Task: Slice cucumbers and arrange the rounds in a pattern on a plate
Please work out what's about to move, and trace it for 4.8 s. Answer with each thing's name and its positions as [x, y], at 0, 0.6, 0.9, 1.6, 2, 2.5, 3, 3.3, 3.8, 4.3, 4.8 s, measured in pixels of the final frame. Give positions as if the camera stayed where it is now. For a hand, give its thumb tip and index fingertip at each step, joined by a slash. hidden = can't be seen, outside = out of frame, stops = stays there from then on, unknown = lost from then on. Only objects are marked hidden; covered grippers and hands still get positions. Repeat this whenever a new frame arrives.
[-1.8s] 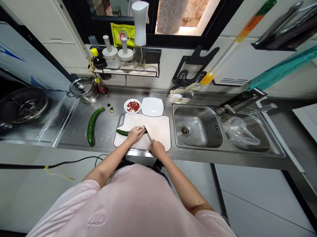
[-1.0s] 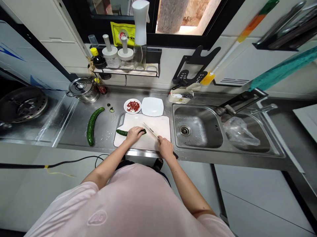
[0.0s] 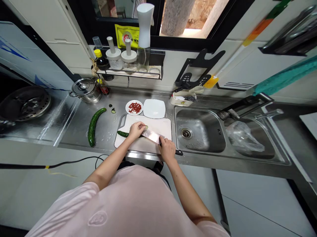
cleaver with black handle: [157, 139] [158, 138] [159, 138] [157, 137] [157, 134] [157, 135] [154, 135] [154, 135] [151, 134] stops
thin cucumber slice: [146, 127] [129, 119] stops
left hand: [145, 127]/[145, 126] [129, 119]/[128, 119] [128, 118]/[128, 116] [128, 119]/[129, 117] [135, 127]/[136, 126] [141, 132]/[142, 131] [145, 133]/[146, 132] stops
right hand: [160, 144]/[161, 137] [163, 145]/[164, 138] [163, 145]/[164, 138] [162, 143]/[162, 137] [162, 140]/[162, 137] [159, 140]/[159, 142] [155, 139]/[155, 141] [156, 140]/[156, 141] [154, 141]/[155, 142] [154, 142]/[154, 142] [154, 145]/[154, 145]

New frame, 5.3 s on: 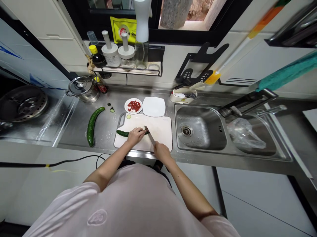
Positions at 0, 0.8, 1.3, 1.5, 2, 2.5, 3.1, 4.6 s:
cleaver with black handle: [151, 138] [150, 136] [149, 133] [147, 132] [149, 135] [147, 132] [150, 138] [146, 131]
right hand: [155, 146]/[155, 146] [154, 144]/[153, 144] [152, 141]/[152, 141] [151, 138]/[151, 138] [153, 142]/[153, 142] [151, 139]/[150, 139] [154, 145]/[154, 145] [150, 137]/[150, 137]

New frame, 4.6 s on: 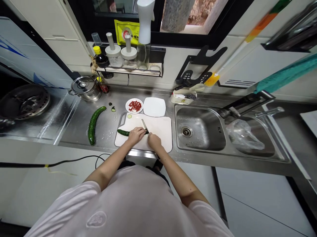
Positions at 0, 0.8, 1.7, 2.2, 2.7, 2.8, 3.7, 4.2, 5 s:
cleaver with black handle: [147, 130] [149, 134] [149, 134] [147, 131] [149, 135] [149, 134] [149, 134] [148, 132] [150, 137]
right hand: [150, 136]/[150, 137] [152, 141]/[152, 141] [153, 143]/[152, 142] [151, 137]/[150, 137] [153, 143]/[152, 143] [153, 141]/[151, 141] [153, 142]/[152, 142] [152, 139]/[150, 138] [154, 145]/[154, 145]

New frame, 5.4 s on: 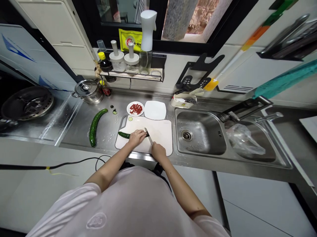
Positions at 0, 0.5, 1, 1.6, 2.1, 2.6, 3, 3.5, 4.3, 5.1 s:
cleaver with black handle: [150, 139] [148, 135] [151, 139] [154, 138] [156, 139] stops
thin cucumber slice: hidden hidden hidden hidden [148, 132] [148, 131] [134, 122] [133, 119] stops
left hand: [146, 135]/[147, 134] [145, 135]/[147, 134] [146, 135]/[147, 134] [140, 129]/[141, 127] [148, 132]/[147, 129] [147, 131]/[147, 130] [134, 123]/[133, 122] [130, 120]/[131, 118] [133, 121]/[132, 119] [137, 127]/[136, 125]
right hand: [154, 147]/[154, 146] [153, 142]/[152, 142] [155, 147]/[154, 147] [159, 144]/[158, 142] [160, 144]/[160, 136] [160, 144]/[160, 137] [164, 146]/[163, 139] stops

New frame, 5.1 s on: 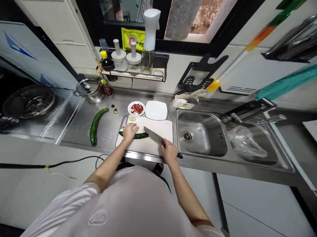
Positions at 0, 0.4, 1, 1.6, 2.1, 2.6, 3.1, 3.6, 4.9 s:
cleaver with black handle: [158, 139] [158, 134] [155, 134] [151, 136] [151, 135] [151, 137] [153, 140] [151, 138] [149, 135]
left hand: [137, 127]/[136, 125] [139, 132]/[139, 130] [143, 135]/[145, 133] [146, 136]/[148, 134] stops
right hand: [163, 145]/[162, 140] [162, 141]/[162, 138] [157, 141]/[158, 140] [155, 143]/[155, 143] [155, 143]/[155, 143] [155, 146]/[155, 146] [157, 149]/[156, 149] [156, 146]/[155, 146] [153, 143]/[152, 143]

